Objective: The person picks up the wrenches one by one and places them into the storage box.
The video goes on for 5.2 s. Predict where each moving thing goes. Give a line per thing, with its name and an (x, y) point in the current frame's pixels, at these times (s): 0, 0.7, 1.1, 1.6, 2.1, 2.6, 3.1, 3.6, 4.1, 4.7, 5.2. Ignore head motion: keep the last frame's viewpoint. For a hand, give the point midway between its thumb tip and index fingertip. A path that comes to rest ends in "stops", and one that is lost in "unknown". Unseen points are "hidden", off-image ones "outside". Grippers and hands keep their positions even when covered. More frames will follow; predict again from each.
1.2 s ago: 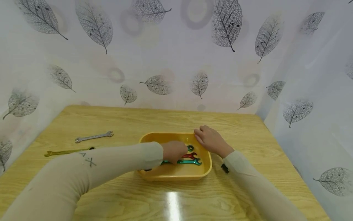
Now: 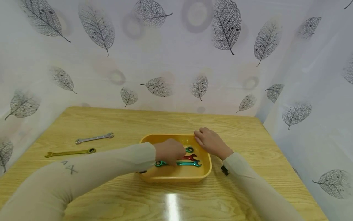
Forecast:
left hand: (176, 163) (179, 160) (179, 152) (173, 141) (156, 124) (129, 115) (99, 114) (81, 117) (77, 124) (77, 132) (78, 137)

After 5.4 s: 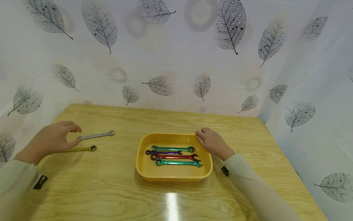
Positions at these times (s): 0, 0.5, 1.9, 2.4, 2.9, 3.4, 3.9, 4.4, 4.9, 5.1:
left hand: (79, 138) (77, 143) (71, 153) stops

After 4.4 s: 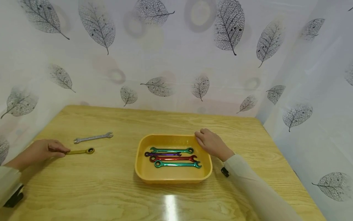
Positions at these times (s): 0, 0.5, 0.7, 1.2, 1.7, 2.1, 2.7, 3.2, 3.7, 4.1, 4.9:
gold combination wrench: (70, 152) (70, 153) (70, 152) (69, 152) (70, 152) (70, 152) (72, 151) (75, 152) (75, 151) (75, 149) (83, 142)
left hand: (66, 154) (66, 154) (65, 154) (66, 153) (66, 154) (68, 153) (68, 155) (71, 155) (71, 153) (70, 151) (78, 145)

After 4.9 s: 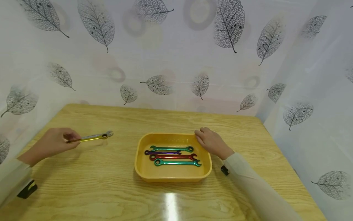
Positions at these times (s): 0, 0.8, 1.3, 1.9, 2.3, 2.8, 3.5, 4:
gold combination wrench: (83, 140) (96, 134) (107, 133) (123, 137) (137, 138) (154, 140) (170, 144) (179, 145)
left hand: (78, 143) (93, 138) (105, 136) (121, 139) (135, 140) (151, 141) (168, 145) (176, 145)

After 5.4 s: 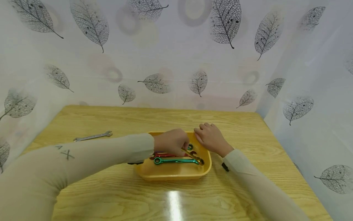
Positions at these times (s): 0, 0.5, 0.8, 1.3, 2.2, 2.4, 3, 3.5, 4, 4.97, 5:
gold combination wrench: (184, 150) (185, 152) (186, 153) (186, 154) (181, 165) (180, 166) (180, 167) (179, 168) stops
left hand: (182, 150) (183, 151) (182, 152) (182, 155) (181, 161) (180, 162) (181, 165) (181, 165) (179, 164) (180, 148) (179, 147)

